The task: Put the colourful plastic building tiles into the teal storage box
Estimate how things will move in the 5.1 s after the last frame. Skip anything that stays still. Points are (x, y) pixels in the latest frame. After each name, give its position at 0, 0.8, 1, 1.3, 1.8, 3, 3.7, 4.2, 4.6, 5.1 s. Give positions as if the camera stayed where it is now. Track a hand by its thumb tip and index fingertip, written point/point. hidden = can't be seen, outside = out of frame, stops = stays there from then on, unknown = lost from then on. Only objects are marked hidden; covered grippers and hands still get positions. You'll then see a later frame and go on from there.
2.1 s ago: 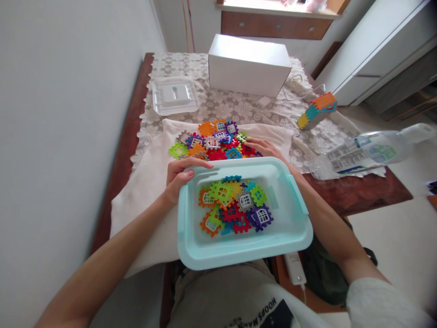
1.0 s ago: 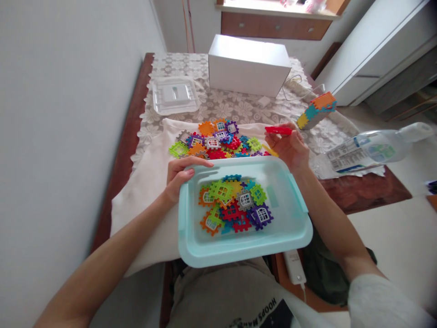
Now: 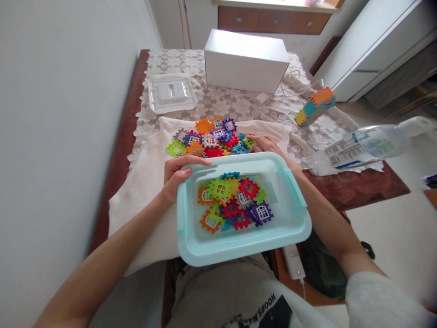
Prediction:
orange and green tiles: (249, 143) (248, 150) (250, 150) (247, 150) (245, 147) (247, 147) (247, 149) (252, 150) (255, 146) (266, 164)
right hand: (252, 147)/(245, 139) (248, 163)/(240, 154) (247, 162)/(241, 155) (246, 163)/(240, 154) (248, 158)/(247, 153) (250, 155)/(243, 145) (250, 159)/(242, 150) (252, 161)/(244, 153) (253, 156)/(250, 146) (292, 159)/(265, 153)

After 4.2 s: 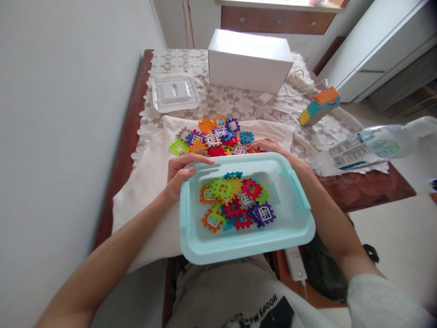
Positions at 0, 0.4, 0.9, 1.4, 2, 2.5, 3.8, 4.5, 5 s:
orange and green tiles: (255, 149) (258, 145) (269, 163) (234, 206) stops
bunch of red tiles: hidden hidden hidden (254, 150) (253, 147) (257, 144) (264, 146) (263, 146) (271, 137)
right hand: (255, 160)/(247, 152) (255, 155)/(253, 145) (296, 158)/(268, 152) (253, 156)/(246, 144) (251, 155)/(245, 142) (251, 151)/(247, 138) (255, 148)/(253, 146) (255, 153)/(254, 150) (268, 137)/(267, 130)

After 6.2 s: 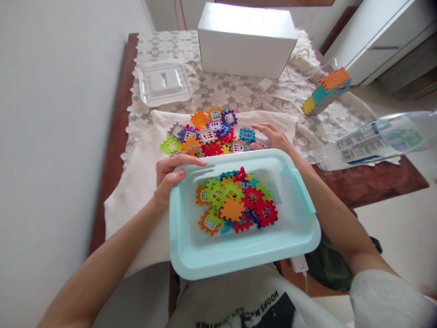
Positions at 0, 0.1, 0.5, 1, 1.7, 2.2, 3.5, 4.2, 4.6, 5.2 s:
blue and grey window tiles: (243, 140) (243, 140) (243, 143) (246, 143) (248, 145) (254, 142) (261, 137) (272, 170) (255, 205) (255, 205)
right hand: (250, 144)/(247, 133) (249, 147)/(244, 137) (251, 151)/(247, 137) (251, 150)/(247, 136) (251, 150)/(246, 144) (251, 143)/(259, 139) (261, 133)/(262, 129) (291, 143)/(258, 138) (248, 155)/(238, 148) (246, 156)/(237, 147)

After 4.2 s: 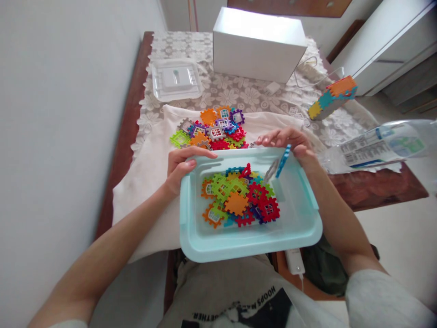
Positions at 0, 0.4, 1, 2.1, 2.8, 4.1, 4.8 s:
blue and grey window tiles: (279, 165) (259, 198) stops
grey and teal tiles: hidden hidden (252, 145) (259, 144) (290, 133) (256, 180) (256, 180)
right hand: (297, 141)/(264, 137) (252, 154)/(243, 147) (251, 154)/(242, 146) (260, 154)/(257, 152) (303, 131)/(282, 128) (252, 156)/(250, 156) (254, 156)/(252, 156)

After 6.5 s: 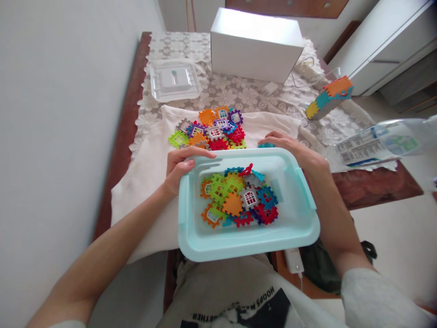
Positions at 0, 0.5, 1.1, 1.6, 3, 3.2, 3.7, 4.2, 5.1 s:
teal and purple tiles: (266, 145) (271, 129) (262, 138) (263, 137) (246, 191) stops
blue and red tiles: (294, 146) (294, 146) (294, 146) hidden (291, 149) (293, 151) (297, 155) (267, 130) (257, 141)
right hand: (265, 156)/(258, 152) (266, 139)/(264, 119) (259, 146)/(258, 138) (260, 144)/(258, 133) (282, 157)/(280, 145) (285, 157)/(280, 151) (283, 163)/(275, 153) (258, 135)/(255, 123) (250, 149)/(252, 145)

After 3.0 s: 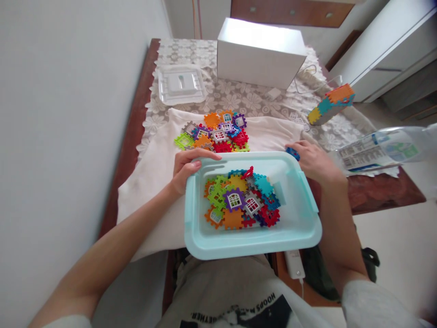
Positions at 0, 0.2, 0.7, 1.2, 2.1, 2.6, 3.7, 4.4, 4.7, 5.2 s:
blue and red tiles: (293, 153) (295, 154) (299, 159) (270, 134) (260, 144) (264, 142) (269, 141) (263, 139) (266, 136) (269, 140)
right hand: (284, 160)/(283, 149) (287, 160)/(282, 155) (285, 166)/(278, 157) (261, 139)/(258, 127) (253, 152)/(255, 148) (260, 147)/(260, 144) (260, 143)/(267, 140) (263, 152)/(256, 139) (264, 140)/(260, 135) (260, 147)/(265, 142)

